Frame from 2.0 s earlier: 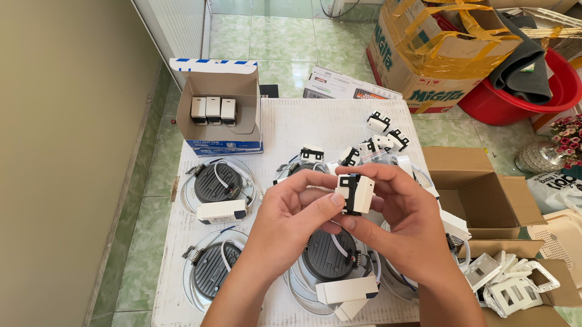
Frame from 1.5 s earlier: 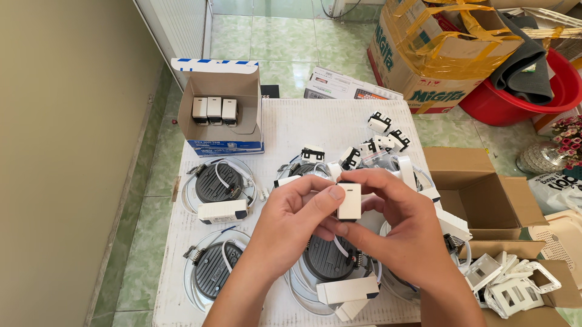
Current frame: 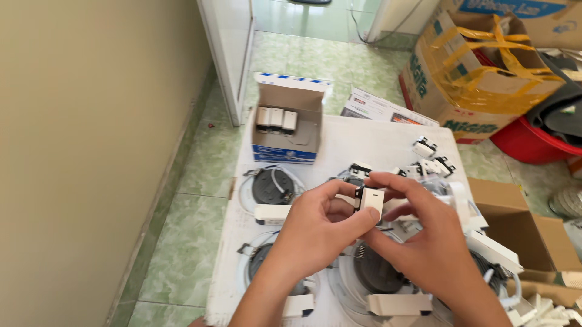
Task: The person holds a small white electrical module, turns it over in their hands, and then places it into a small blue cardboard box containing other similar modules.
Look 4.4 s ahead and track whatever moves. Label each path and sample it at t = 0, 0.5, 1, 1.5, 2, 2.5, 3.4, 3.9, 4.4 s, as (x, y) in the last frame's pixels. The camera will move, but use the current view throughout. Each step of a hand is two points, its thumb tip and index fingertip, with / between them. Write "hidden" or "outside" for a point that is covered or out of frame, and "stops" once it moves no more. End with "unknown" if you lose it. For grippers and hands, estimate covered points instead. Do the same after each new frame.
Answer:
white and black switch module: (370, 203) (292, 128) stops
white and black switch module: (424, 147) (424, 147) (424, 147) (424, 147) (421, 147) (419, 146) (385, 218) (402, 214) (403, 213)
left hand: (373, 212)/(365, 203) (253, 163)/(245, 159) (252, 161)/(247, 157) (265, 164)/(260, 159) (279, 168)/(274, 166) (320, 175)/(320, 182) (400, 234)/(405, 193) (415, 241)/(405, 191) (399, 232)/(411, 193)
right hand: (369, 225)/(369, 179) (298, 142)/(304, 126) (304, 137)/(309, 120) (304, 132)/(313, 117) (311, 120)/(326, 130) (417, 154)/(415, 135) (388, 230)/(378, 202) (405, 228)/(399, 199) (403, 231)/(396, 195)

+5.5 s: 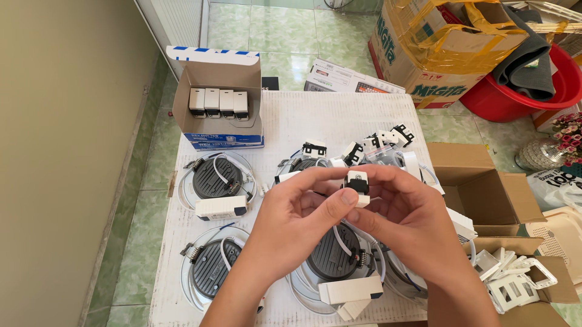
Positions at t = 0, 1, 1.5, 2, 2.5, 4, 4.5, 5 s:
left hand: (352, 196)/(354, 175) (358, 206)/(353, 176) (358, 211)/(352, 173) (346, 195)/(346, 178) (352, 204)/(342, 174) (346, 201)/(346, 176) (343, 199)/(340, 173) (344, 197)/(343, 176)
right hand: (350, 212)/(353, 176) (364, 210)/(365, 172) (363, 202)/(353, 173) (358, 210)/(356, 171) (364, 198)/(348, 175) (346, 218)/(357, 172) stops

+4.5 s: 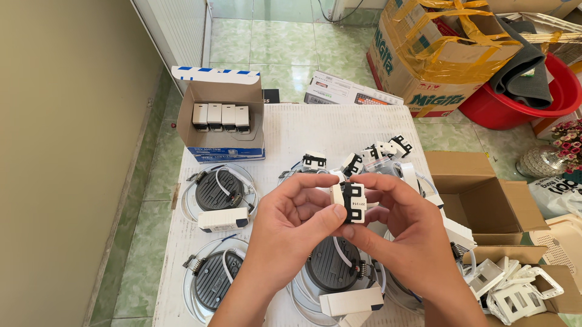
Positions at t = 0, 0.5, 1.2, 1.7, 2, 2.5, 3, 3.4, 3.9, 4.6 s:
white and black switch module: (349, 203) (352, 202) (351, 203) (349, 203) (348, 204) (351, 204) (354, 204) (347, 209) (345, 209) (339, 212)
left hand: (341, 209)/(338, 184) (342, 208)/(341, 186) (347, 214)/(335, 197) (351, 215)/(341, 201) (346, 211)/(335, 202) (343, 210)/(337, 200) (336, 206)/(345, 199) (338, 200)/(342, 203) (342, 209)/(338, 202) (332, 195)/(336, 208)
right hand: (344, 229)/(354, 181) (346, 228)/(357, 184) (344, 225)/(351, 181) (346, 224)/(354, 183) (344, 225)/(352, 182) (341, 231)/(349, 183) (346, 228)/(356, 183) (341, 233)/(347, 188) (334, 234)/(345, 190) (336, 234)/(338, 191)

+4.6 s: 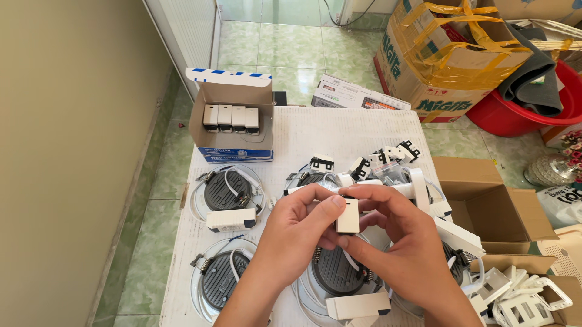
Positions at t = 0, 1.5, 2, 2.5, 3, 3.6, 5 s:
white and black switch module: (347, 215) (262, 118) (269, 116) (272, 114) (257, 115) stops
white and black switch module: (322, 163) (322, 163) (322, 163) (322, 163) (322, 163) (322, 163) (342, 190)
left hand: (341, 198)/(344, 211) (234, 183)/(238, 156) (240, 180)/(241, 156) (240, 180)/(242, 160) (227, 161)/(229, 148) (229, 164)/(229, 151) (333, 223)/(333, 179)
right hand: (344, 238)/(347, 194) (281, 121)/(278, 122) (287, 123)/(286, 120) (283, 125)/(287, 119) (280, 93)/(296, 81) (274, 82)/(279, 78) (327, 203)/(339, 177)

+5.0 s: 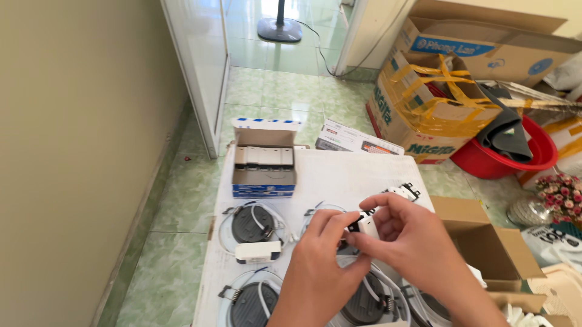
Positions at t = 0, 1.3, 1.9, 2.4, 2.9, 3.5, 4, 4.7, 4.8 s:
white and black switch module: (363, 226) (375, 233) (375, 235) (373, 236) (377, 234) (375, 235) (374, 236) (374, 232) (376, 230)
left hand: (359, 256)/(359, 217) (374, 253)/(374, 212) (371, 245)/(367, 222) (372, 249)/(368, 224) (376, 250)/(367, 222) (381, 256)/(368, 220) (368, 242)/(361, 224) (377, 255)/(366, 218) (377, 252)/(362, 215)
right hand: (350, 238)/(360, 214) (376, 251)/(369, 215) (373, 260)/(373, 224) (380, 243)/(364, 236) (373, 256)/(375, 221) (380, 245)/(372, 224) (372, 258)/(372, 225) (380, 252)/(368, 226) (379, 252)/(370, 222)

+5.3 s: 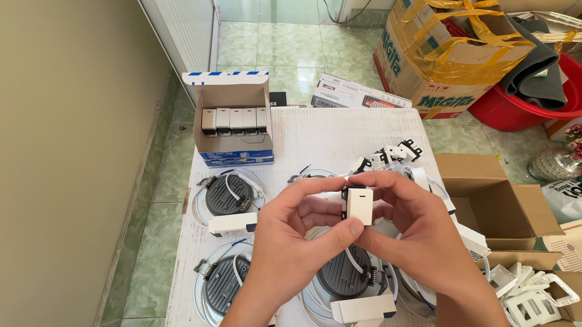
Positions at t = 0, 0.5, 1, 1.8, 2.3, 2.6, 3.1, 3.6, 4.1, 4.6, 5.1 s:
white and black switch module: (358, 205) (353, 204) (351, 203) (352, 201) (353, 202) (351, 203) (352, 203) (352, 202) (342, 213) (343, 206) (334, 216)
left hand: (358, 225)/(345, 185) (352, 218)/(342, 187) (345, 214)/(337, 182) (354, 223)/(340, 183) (353, 220)/(341, 196) (352, 218)/(340, 195) (341, 214)/(336, 195) (334, 210)/(338, 198) (333, 201)/(337, 205) (342, 214)/(337, 203) (328, 195)/(331, 212)
right hand: (350, 227)/(351, 183) (350, 224)/(353, 184) (345, 227)/(349, 182) (348, 222)/(350, 180) (348, 224)/(353, 182) (350, 222)/(348, 182) (342, 230)/(351, 179) (339, 229)/(351, 181) (332, 237)/(338, 189) (336, 227)/(338, 186) (330, 238)/(327, 194)

